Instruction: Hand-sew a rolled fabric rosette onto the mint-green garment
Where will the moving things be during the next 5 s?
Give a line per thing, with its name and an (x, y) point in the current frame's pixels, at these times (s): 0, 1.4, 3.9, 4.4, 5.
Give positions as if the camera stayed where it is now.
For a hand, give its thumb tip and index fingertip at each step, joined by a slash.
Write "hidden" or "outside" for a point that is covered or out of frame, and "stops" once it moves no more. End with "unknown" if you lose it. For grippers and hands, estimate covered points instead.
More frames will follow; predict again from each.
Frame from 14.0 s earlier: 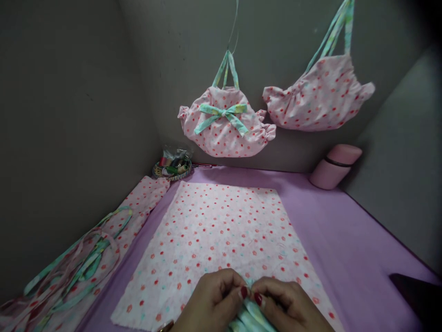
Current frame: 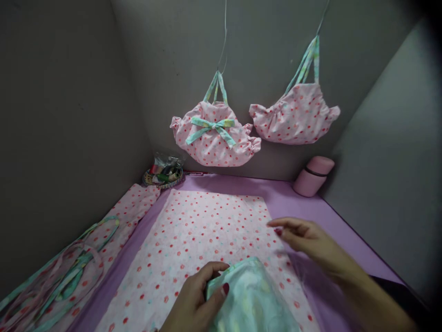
mint-green floral garment: (250, 300) outside hidden outside outside
left hand: (228, 286)/(232, 270) (190, 314)/(189, 324) unknown
right hand: (266, 237)/(259, 230) (291, 268)/(302, 283) outside/(434, 298) outside outside

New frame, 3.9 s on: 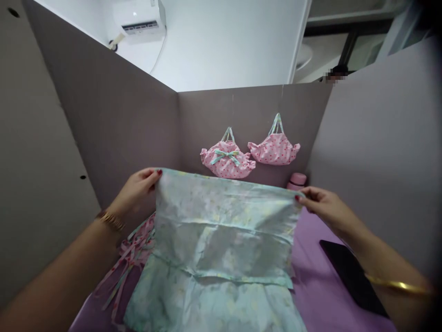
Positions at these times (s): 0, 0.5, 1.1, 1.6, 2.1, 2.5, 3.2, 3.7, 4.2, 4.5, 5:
mint-green floral garment: (221, 254) (220, 283) (216, 280) (216, 277) (216, 273) (212, 267) (214, 269) (212, 264) (211, 263) (212, 265) (209, 266)
right hand: (295, 199)/(295, 202) (305, 284)/(293, 277) (297, 286)/(292, 289) (259, 295)/(254, 298) (261, 292)/(253, 292) (262, 286)/(255, 293) (261, 287)/(254, 294) (281, 288)/(274, 282) (284, 287)/(274, 283) (301, 290)/(289, 281) (306, 287)/(296, 287)

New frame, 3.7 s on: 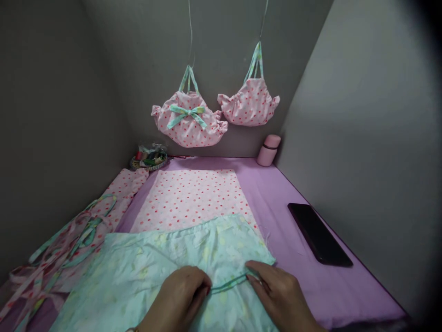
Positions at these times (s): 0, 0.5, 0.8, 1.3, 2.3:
left hand: (203, 288)/(209, 295) (203, 290)/(210, 300) (216, 286)/(224, 284) (229, 275)/(239, 278) (234, 281)/(240, 282)
right hand: (253, 277)/(244, 271) (256, 274)/(245, 269) (272, 270)/(260, 260) (277, 264)/(266, 264) (279, 260)/(274, 258)

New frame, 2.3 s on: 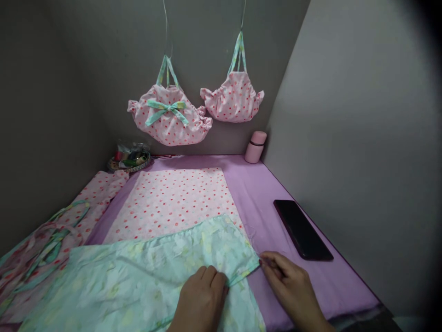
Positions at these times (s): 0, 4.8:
mint-green floral garment: (146, 279) (144, 311)
left hand: (217, 287)/(224, 287) outside

